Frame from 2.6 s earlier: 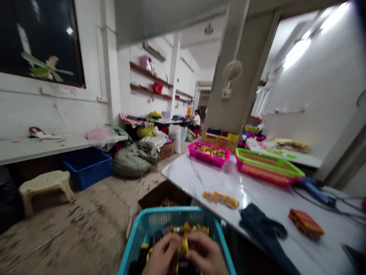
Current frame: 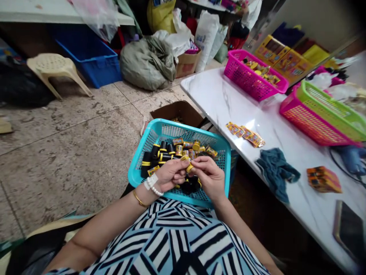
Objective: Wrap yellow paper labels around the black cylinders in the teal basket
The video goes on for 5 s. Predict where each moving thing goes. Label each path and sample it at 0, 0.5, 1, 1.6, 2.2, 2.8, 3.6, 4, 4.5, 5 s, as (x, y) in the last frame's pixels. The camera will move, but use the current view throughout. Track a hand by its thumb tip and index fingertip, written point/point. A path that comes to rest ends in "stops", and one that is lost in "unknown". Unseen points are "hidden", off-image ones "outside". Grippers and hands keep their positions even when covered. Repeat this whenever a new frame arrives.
black cylinder with yellow cap and label: (188, 164) (213, 143) (213, 147) stops
yellow printed label: hidden hidden hidden hidden hidden hidden (192, 151) (183, 174) (192, 167) (254, 130)
left hand: (190, 162)/(186, 168) (186, 174)/(186, 173) (177, 170)/(176, 169) (183, 172)/(182, 173) (177, 170)/(177, 171) (181, 165)/(179, 167) (193, 152)/(190, 155) (184, 167)/(184, 160) (188, 170)/(186, 162) (185, 167)/(182, 166)
right hand: (193, 169)/(192, 165) (216, 152)/(212, 146) (199, 180)/(200, 178) (210, 168)/(212, 163) (220, 155)/(226, 145) (212, 164)/(212, 165) (198, 158)/(194, 154) (186, 169)/(185, 161) (195, 163)/(198, 169) (256, 131)/(255, 125)

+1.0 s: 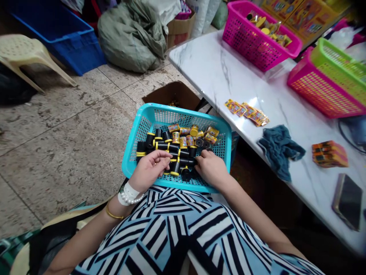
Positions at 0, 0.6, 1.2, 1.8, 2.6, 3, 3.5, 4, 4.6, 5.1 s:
yellow printed label: hidden hidden hidden hidden (186, 137) (178, 163) (187, 154) (257, 107) (182, 164) (174, 160)
left hand: (171, 159)/(171, 158) (178, 162)/(178, 162) (172, 160)/(172, 160) (175, 154)/(174, 156) (187, 139)/(185, 141) (179, 155)/(179, 147) (184, 159)/(181, 149) (180, 155)/(178, 154) (167, 159)/(170, 160) (168, 164)/(168, 161)
right hand: (198, 166)/(198, 164) (208, 153)/(210, 148) (219, 139)/(225, 128) (210, 149)/(210, 150) (193, 144)/(189, 141) (181, 158)/(180, 149) (191, 150)/(195, 156) (258, 108)/(258, 101) (184, 158)/(183, 170) (173, 162)/(174, 170)

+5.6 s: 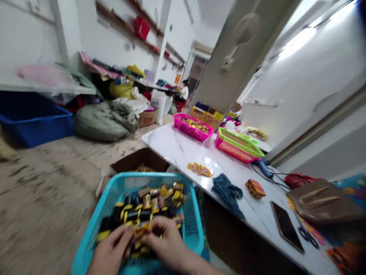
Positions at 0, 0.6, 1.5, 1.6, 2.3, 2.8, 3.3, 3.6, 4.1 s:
yellow printed label: (142, 230) (145, 227) (147, 231) (147, 231) (147, 239) (149, 231) (149, 231) (150, 228) (149, 233)
black cylinder with yellow cap: hidden hidden hidden hidden hidden (162, 226) (161, 227) (162, 226) (152, 232)
right hand: (138, 240)/(145, 238) (146, 232)/(151, 237) (146, 236)/(147, 240) (148, 234)/(149, 238) (183, 235)/(179, 220) (163, 232)/(164, 219) (159, 233)/(163, 221) (158, 235)/(164, 220) (160, 239)/(156, 223)

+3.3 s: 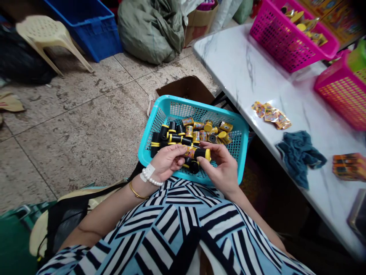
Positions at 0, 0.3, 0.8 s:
black cylinder with yellow cap: (202, 154) (202, 154) (192, 155)
left hand: (189, 149)/(187, 152) (186, 146)/(186, 148) (199, 160)/(196, 154)

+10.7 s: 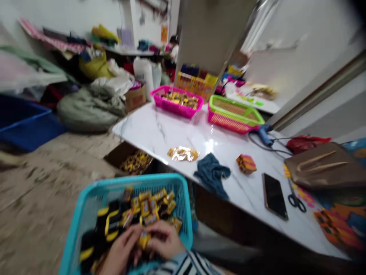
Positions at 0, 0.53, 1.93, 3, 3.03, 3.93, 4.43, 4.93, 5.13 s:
yellow printed label: hidden (92, 265) (92, 265) hidden hidden hidden hidden (103, 257) (105, 253)
left hand: (149, 218)/(148, 218) (142, 251)/(143, 239) outside (134, 250)/(133, 245) (134, 248)/(133, 243) (131, 234)/(129, 231) (127, 247)/(128, 231) (105, 250)/(102, 238) (108, 257)/(101, 236)
right hand: (146, 244)/(145, 233) (150, 240)/(147, 230) (171, 246)/(169, 242) (156, 242)/(153, 231) (157, 243)/(152, 231) (140, 234)/(133, 222) (138, 249)/(128, 234) (160, 194)/(149, 188) (155, 211)/(147, 204)

